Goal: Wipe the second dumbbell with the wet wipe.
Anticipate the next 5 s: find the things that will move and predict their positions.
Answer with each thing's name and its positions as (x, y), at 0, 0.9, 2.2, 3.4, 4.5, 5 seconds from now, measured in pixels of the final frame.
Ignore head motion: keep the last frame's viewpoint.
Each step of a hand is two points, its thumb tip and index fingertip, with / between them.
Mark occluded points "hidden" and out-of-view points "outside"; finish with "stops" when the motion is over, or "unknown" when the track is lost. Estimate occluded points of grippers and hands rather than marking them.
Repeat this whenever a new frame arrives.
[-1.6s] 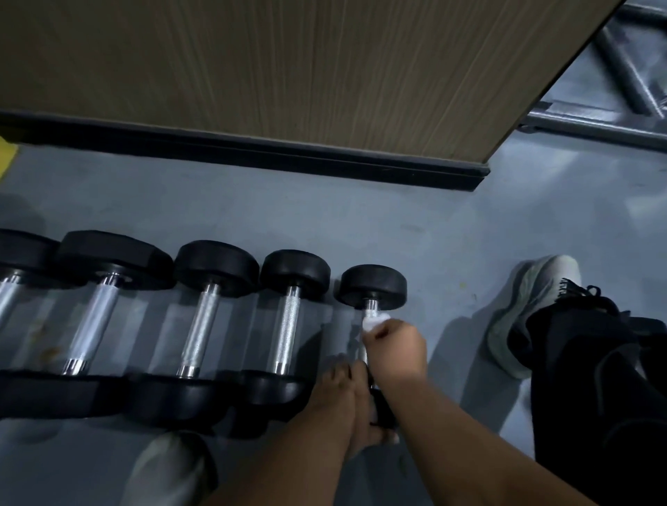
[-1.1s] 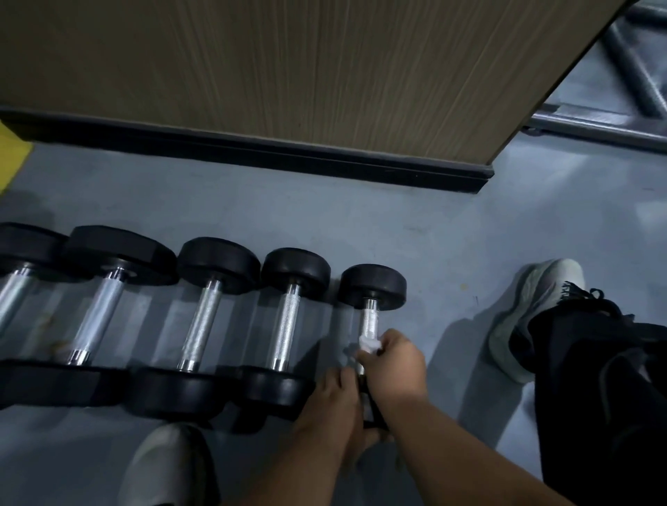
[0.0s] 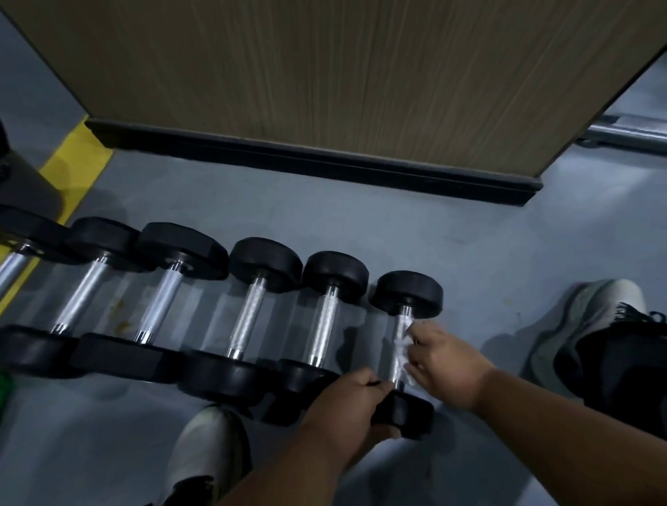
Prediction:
white wet wipe: (405, 348) (400, 323) (395, 349) (405, 325) (395, 364) (392, 375)
left hand: (401, 426)/(396, 381) (402, 429)/(406, 391) (396, 431)/(406, 399) (400, 435)/(408, 396) (381, 414)/(397, 382) (390, 424)/(385, 396)
right hand: (410, 371)/(422, 372) (417, 332)/(400, 328) (402, 355)/(398, 360) (405, 326)/(399, 324) (395, 377)/(387, 368) (400, 378)/(395, 375)

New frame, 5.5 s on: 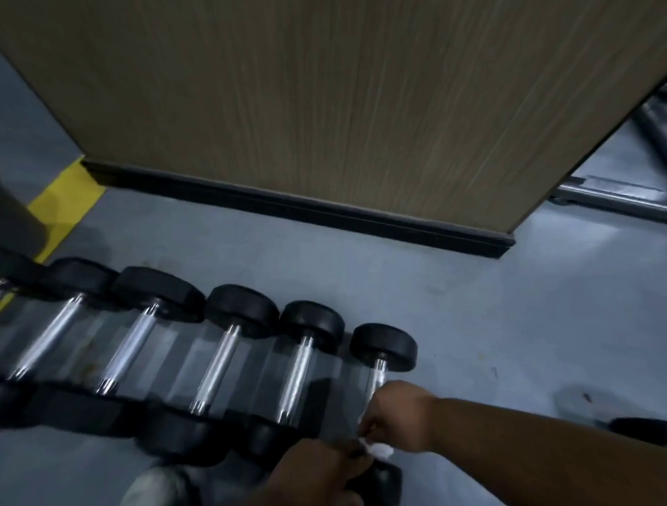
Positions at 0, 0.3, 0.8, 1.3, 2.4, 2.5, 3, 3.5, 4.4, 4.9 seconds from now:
white wet wipe: (378, 451) (364, 441) (381, 418) (374, 437) (368, 413) (371, 398) (384, 389) (379, 416) (380, 419) (383, 395)
left hand: (358, 480)/(371, 446) (359, 504)/(363, 449) (361, 501)/(359, 454) (359, 502)/(367, 455) (368, 411)/(364, 402) (367, 394)/(365, 390) (378, 400)/(375, 391) (373, 425)/(366, 425) (376, 430)/(367, 428) (384, 402)/(377, 403)
right hand: (371, 437)/(359, 431) (357, 436)/(355, 430) (379, 416)/(366, 410) (391, 447)/(374, 424) (366, 450)/(384, 434) (359, 450)/(368, 439) (362, 452)/(358, 460) (356, 451)/(357, 454) (368, 455)/(366, 460) (368, 459)/(366, 463)

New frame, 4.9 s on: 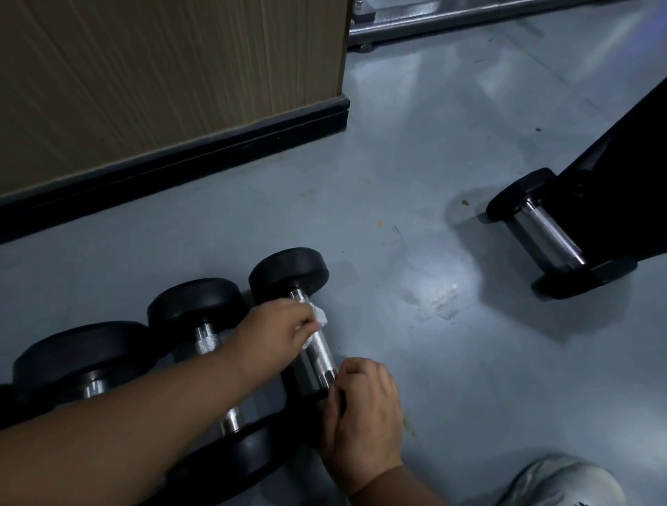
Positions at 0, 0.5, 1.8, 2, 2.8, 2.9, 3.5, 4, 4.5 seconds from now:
white wet wipe: (316, 316) (337, 350) (329, 311) (342, 324) (329, 303) (329, 300) (345, 321) (336, 297) (365, 333)
small black dumbbell with chrome handle: (313, 337) (315, 332) (327, 329) (331, 326) (333, 326) (332, 325) (335, 325) (341, 324) (348, 318)
left hand: (321, 322)/(315, 328) (340, 368)/(336, 375) (335, 319)/(330, 331) (341, 336)/(341, 341) (337, 313)/(330, 321) (338, 311)/(331, 321) (349, 332)/(345, 335) (344, 305)/(337, 314) (375, 356)/(373, 358)
right hand: (335, 383)/(336, 389) (344, 376)/(341, 382) (330, 387)/(343, 385) (337, 380)/(349, 377) (346, 379)/(359, 382) (345, 379)/(358, 382) (352, 375)/(364, 377) (367, 370)/(374, 367) (389, 358)/(387, 358)

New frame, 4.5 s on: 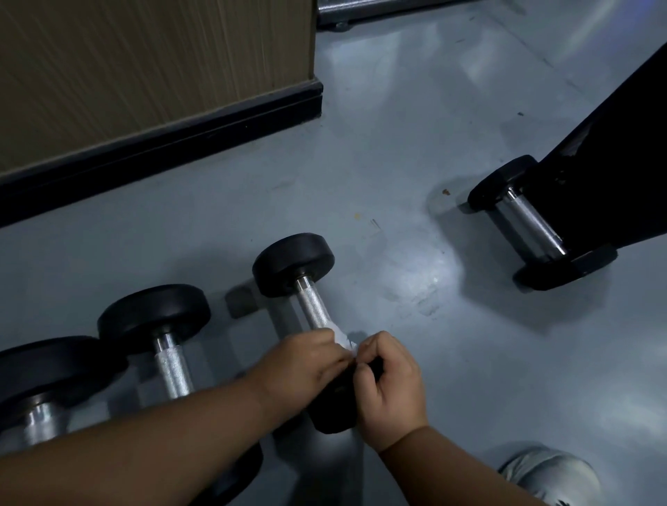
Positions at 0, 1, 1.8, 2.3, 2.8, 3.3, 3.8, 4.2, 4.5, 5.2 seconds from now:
white wet wipe: (340, 337) (319, 290) (321, 290) (348, 332) (350, 328) (332, 289) (346, 305) (340, 293) (343, 298) (336, 290)
small black dumbbell with chrome handle: (321, 323) (326, 324) (329, 322) (328, 319) (333, 316) (338, 316) stops
left hand: (351, 362)/(349, 363) (319, 302)/(326, 301) (319, 298)/(326, 293) (343, 349)/(346, 352) (349, 348)/(359, 348) (336, 302)/(340, 293) (356, 321)/(357, 326) (348, 308)/(350, 300) (351, 315)/(355, 305) (341, 301)/(345, 292)
right hand: (364, 364)/(363, 364) (333, 383)/(347, 382) (347, 375)/(356, 375) (350, 371)/(359, 374) (363, 364)/(368, 367) (370, 359)/(372, 363) (374, 359)/(373, 363) (376, 358)/(374, 362) stops

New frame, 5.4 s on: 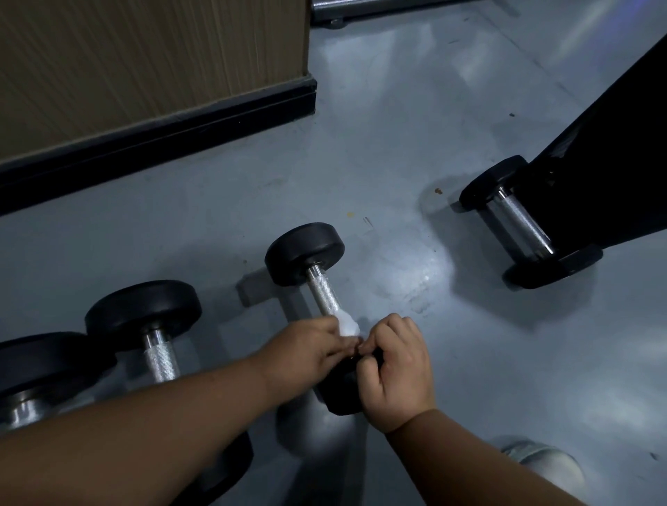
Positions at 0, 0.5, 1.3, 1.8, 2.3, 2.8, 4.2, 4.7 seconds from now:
white wet wipe: (347, 326) (346, 310) (351, 308) (349, 292) (342, 275) (361, 307) (351, 287) (352, 282)
small black dumbbell with chrome handle: (332, 312) (336, 312) (340, 312) (345, 307) stops
left hand: (360, 348)/(362, 349) (356, 325)/(356, 323) (364, 322)/(366, 317) (359, 305)/(356, 303) (352, 282)/(351, 279) (370, 321)/(363, 326) (361, 300)/(366, 300) (346, 290)/(335, 298)
right hand: (371, 354)/(370, 356) (375, 352)/(372, 354) (346, 361)/(356, 366) (372, 353)/(373, 353) (377, 354)/(380, 353) (376, 354)/(381, 353) (380, 352)/(383, 351) (381, 352)/(384, 349)

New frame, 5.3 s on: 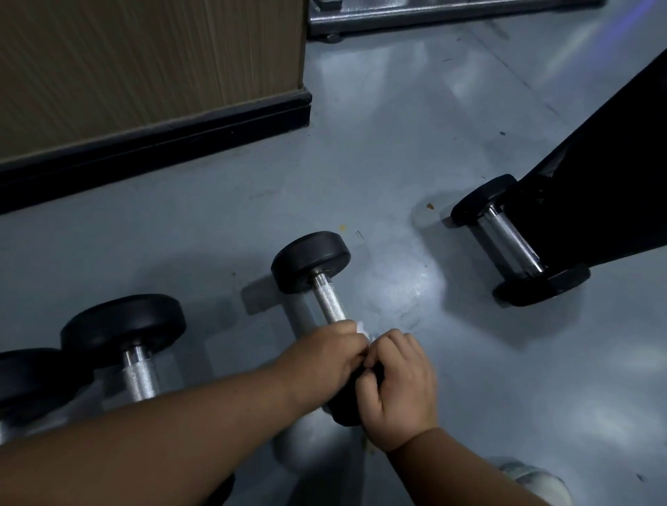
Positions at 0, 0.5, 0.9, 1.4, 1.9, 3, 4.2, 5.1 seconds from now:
white wet wipe: (362, 332) (355, 318) (349, 304) (339, 289) (349, 296) (369, 322) (367, 318) (346, 284)
small black dumbbell with chrome handle: (338, 321) (340, 320) (341, 321) (343, 321) (350, 320) (353, 314) stops
left hand: (366, 353)/(359, 362) (355, 325)/(350, 333) (347, 316)/(344, 324) (341, 305)/(340, 312) (351, 307)/(348, 308) (372, 348)/(373, 348) (374, 336)/(378, 326) (350, 294)/(354, 289)
right hand: (370, 371)/(373, 368) (374, 369)/(375, 367) (375, 369)/(377, 367) (377, 370)/(377, 368) (372, 356)/(378, 366) (372, 367)/(378, 366) (374, 367)/(381, 366) (378, 369)/(382, 365)

